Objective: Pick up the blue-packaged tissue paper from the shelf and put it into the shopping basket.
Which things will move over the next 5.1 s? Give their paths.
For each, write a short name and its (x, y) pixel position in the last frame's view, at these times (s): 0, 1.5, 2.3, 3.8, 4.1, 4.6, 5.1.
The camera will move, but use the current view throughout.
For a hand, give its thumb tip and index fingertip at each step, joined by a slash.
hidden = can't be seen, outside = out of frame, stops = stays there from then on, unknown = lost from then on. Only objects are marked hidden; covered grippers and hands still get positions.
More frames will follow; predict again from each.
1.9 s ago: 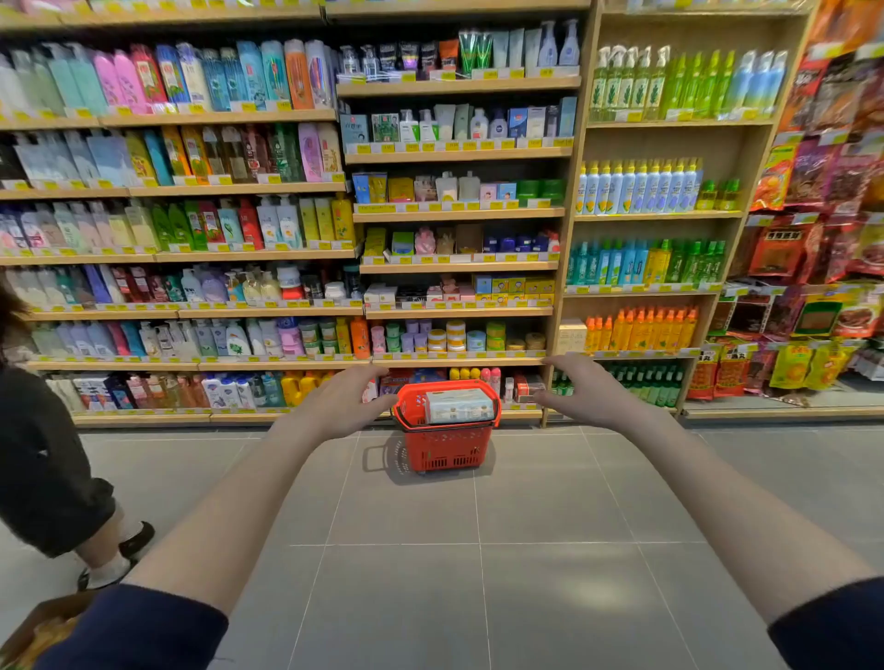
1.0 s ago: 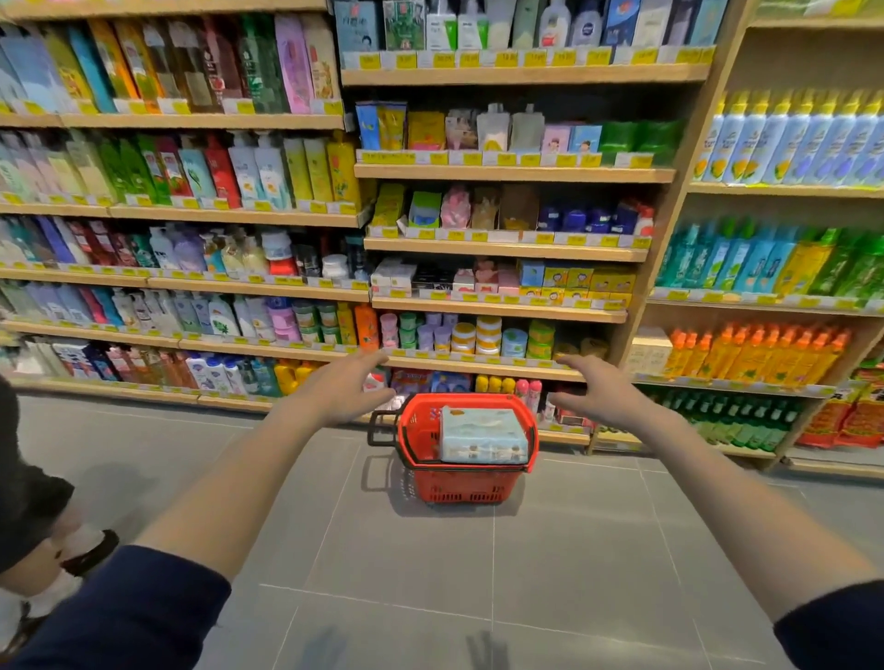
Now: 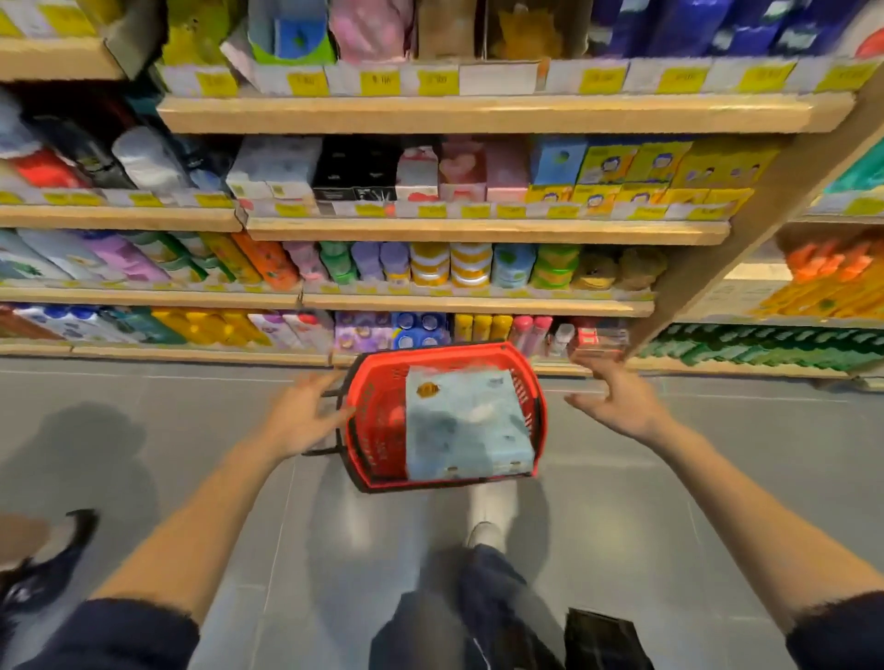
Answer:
red shopping basket: (442, 417) (439, 433) (374, 392) outside outside outside outside
blue tissue paper pack: (467, 423) (469, 427) (412, 383) outside outside outside outside
left hand: (359, 410)/(345, 377) (370, 417)/(358, 389) (206, 401)/(191, 375) outside outside outside outside
right hand: (567, 400)/(572, 362) (522, 401)/(523, 375) (514, 290)/(510, 272) outside outside outside outside

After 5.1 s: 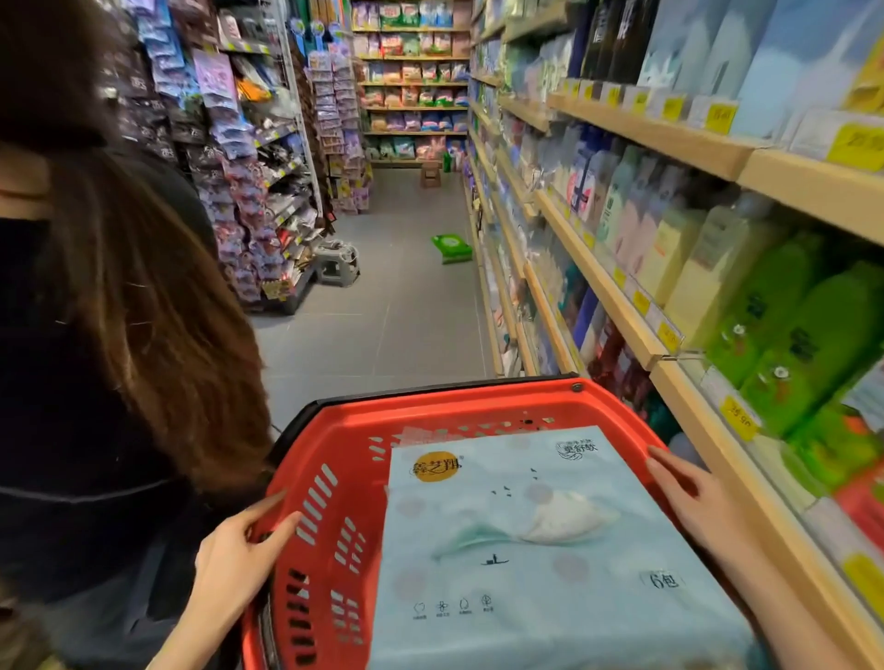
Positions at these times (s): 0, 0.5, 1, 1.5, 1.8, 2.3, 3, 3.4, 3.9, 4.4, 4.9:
red shopping basket: (477, 553) (472, 461) (441, 385) (421, 299) (394, 261) (355, 211) (334, 181) (329, 170) (362, 168) (388, 165) (405, 172)
blue tissue paper pack: (536, 553) (520, 459) (482, 376) (456, 287) (423, 250) (378, 203) (351, 174) (343, 166) (372, 164) (395, 162) (404, 173)
left hand: (309, 519)/(293, 499) (327, 442)/(316, 423) (329, 363)/(319, 351) (339, 279)/(328, 273) (320, 236)/(311, 234) (294, 183)/(288, 181) (288, 161)/(282, 163) (294, 146)/(291, 145) (335, 146)/(334, 147) (372, 145)/(373, 145) (405, 154)/(410, 154)
right hand: (646, 466)/(641, 450) (601, 393)/(600, 384) (548, 328)/(552, 323) (510, 252)/(512, 250) (475, 221)/(478, 219) (422, 182)/(431, 184) (386, 160)/(392, 159) (377, 160)/(385, 159) (402, 162)/(410, 161) (420, 163)/(429, 164) (418, 181)/(427, 184)

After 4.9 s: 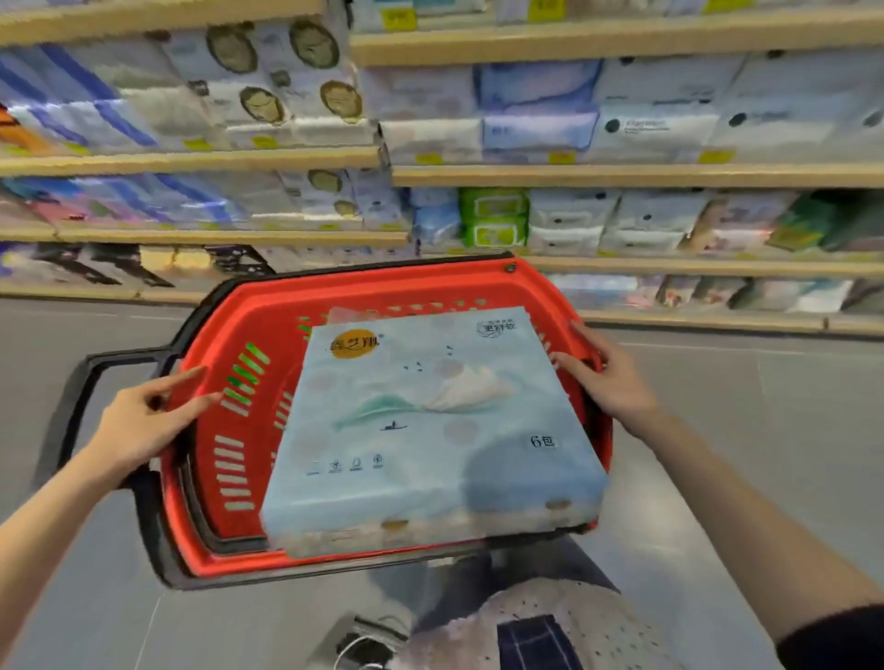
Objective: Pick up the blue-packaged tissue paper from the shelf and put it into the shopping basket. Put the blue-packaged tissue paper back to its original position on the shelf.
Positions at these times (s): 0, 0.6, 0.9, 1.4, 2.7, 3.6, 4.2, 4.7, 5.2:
red shopping basket: (380, 417) (436, 347) (444, 335) (452, 331) (449, 301) hidden hidden hidden hidden
blue tissue paper pack: (431, 420) (465, 357) (465, 346) (474, 343) (462, 308) outside hidden hidden hidden
left hand: (220, 400)/(208, 371) (355, 339)/(352, 309) (380, 329)/(377, 307) (394, 332)/(391, 304) (434, 329)/(422, 297) outside unknown
right hand: (557, 358)/(566, 323) (544, 338)/(562, 311) (530, 335)/(546, 309) (530, 333)/(544, 307) (489, 326)/(510, 298) outside unknown

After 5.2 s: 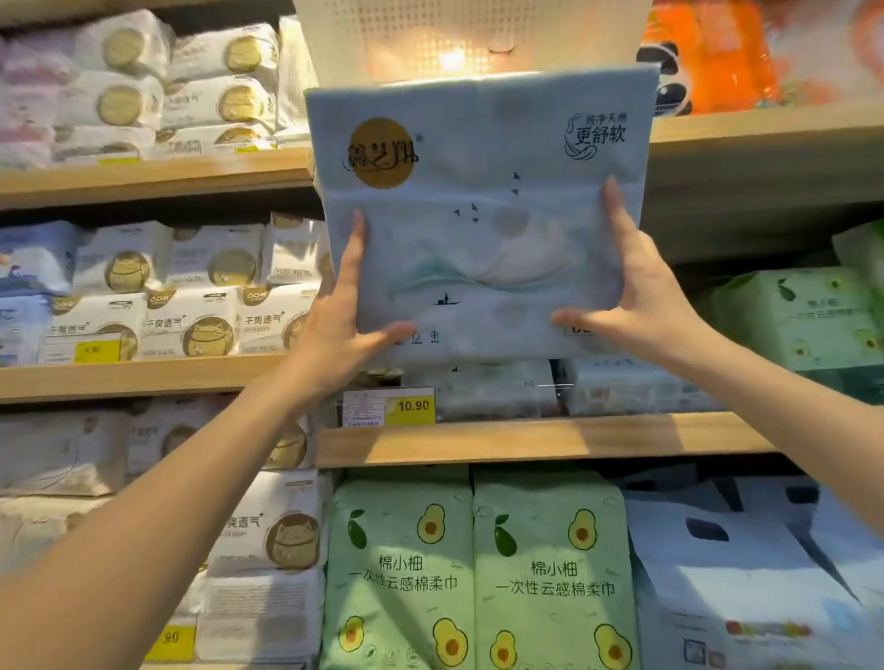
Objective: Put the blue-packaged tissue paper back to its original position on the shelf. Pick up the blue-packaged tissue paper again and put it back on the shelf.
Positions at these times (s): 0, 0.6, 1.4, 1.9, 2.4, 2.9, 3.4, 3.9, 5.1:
blue tissue paper pack: (481, 218) (486, 309) (475, 325) (474, 327) (477, 326) (478, 327) (477, 327) (477, 327) hidden
left hand: (426, 321)/(362, 207) (427, 369)/(390, 278) (423, 372)/(388, 292) (418, 373)/(387, 296) (426, 364)/(385, 311) (414, 345)/(381, 307) (414, 370)/(390, 317) (387, 418)/(368, 335) unknown
right hand: (544, 310)/(610, 175) (539, 368)/(577, 259) (542, 379)/(556, 280) (537, 380)/(551, 284) (535, 369)/(552, 296) (550, 347)/(562, 310) (570, 363)/(580, 307) (680, 440)/(672, 340) unknown

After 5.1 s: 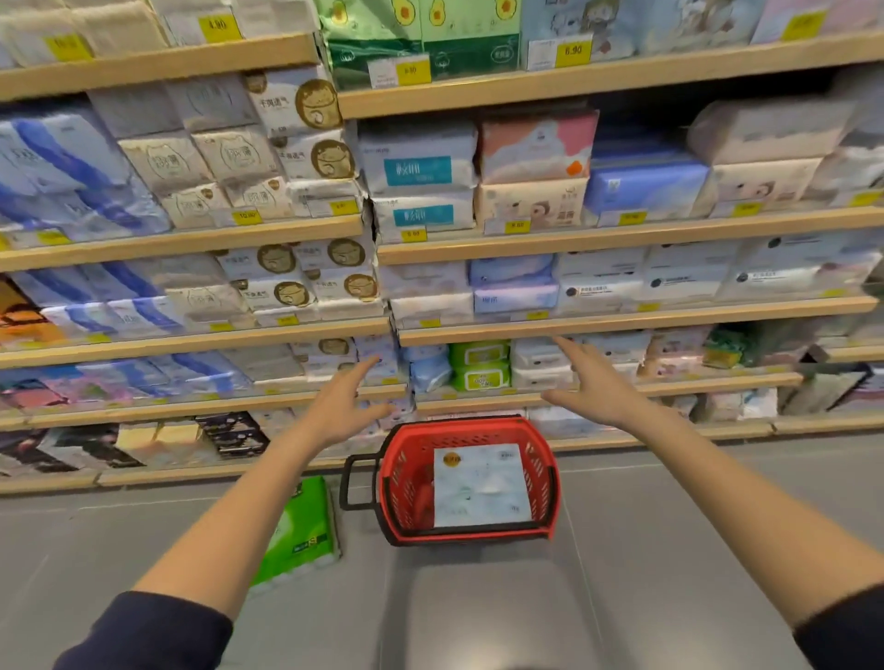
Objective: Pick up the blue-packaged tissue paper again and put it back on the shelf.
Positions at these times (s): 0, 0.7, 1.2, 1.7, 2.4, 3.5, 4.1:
blue tissue paper pack: (481, 485) (481, 485) (481, 485) (481, 485) (479, 481) (500, 347) (535, 129)
left hand: (397, 403)/(380, 352) (425, 460)/(409, 420) (447, 480)/(427, 458) (457, 506)/(438, 472) (466, 510)/(444, 466) (477, 368)/(452, 316) (483, 192)/(442, 71)
right hand: (540, 393)/(549, 332) (537, 471)/(544, 423) (531, 467)/(531, 431) (512, 497)/(516, 460) (503, 511)/(515, 462) (529, 390)/(561, 325) (578, 206)/(664, 67)

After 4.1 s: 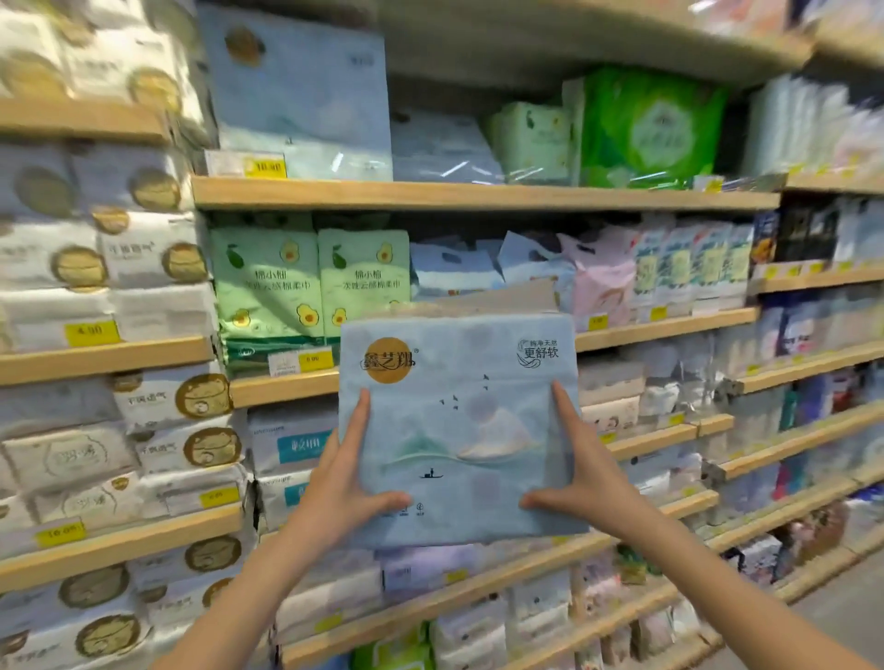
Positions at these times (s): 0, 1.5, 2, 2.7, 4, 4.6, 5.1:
blue tissue paper pack: (460, 428) (568, 57) (532, 66) (506, 111) (479, 129) (484, 128) (502, 123)
left hand: (418, 497)/(366, 385) (511, 128)/(500, 5) (484, 121)/(472, 22) (466, 147)/(444, 64) (439, 159)/(419, 84) (440, 153)/(418, 86) (448, 137)/(422, 84)
right hand: (517, 500)/(556, 379) (571, 143)/(643, 36) (537, 137)/(592, 48) (525, 156)/(554, 83) (507, 166)/(517, 104) (516, 163)/(527, 100) (535, 155)/(543, 104)

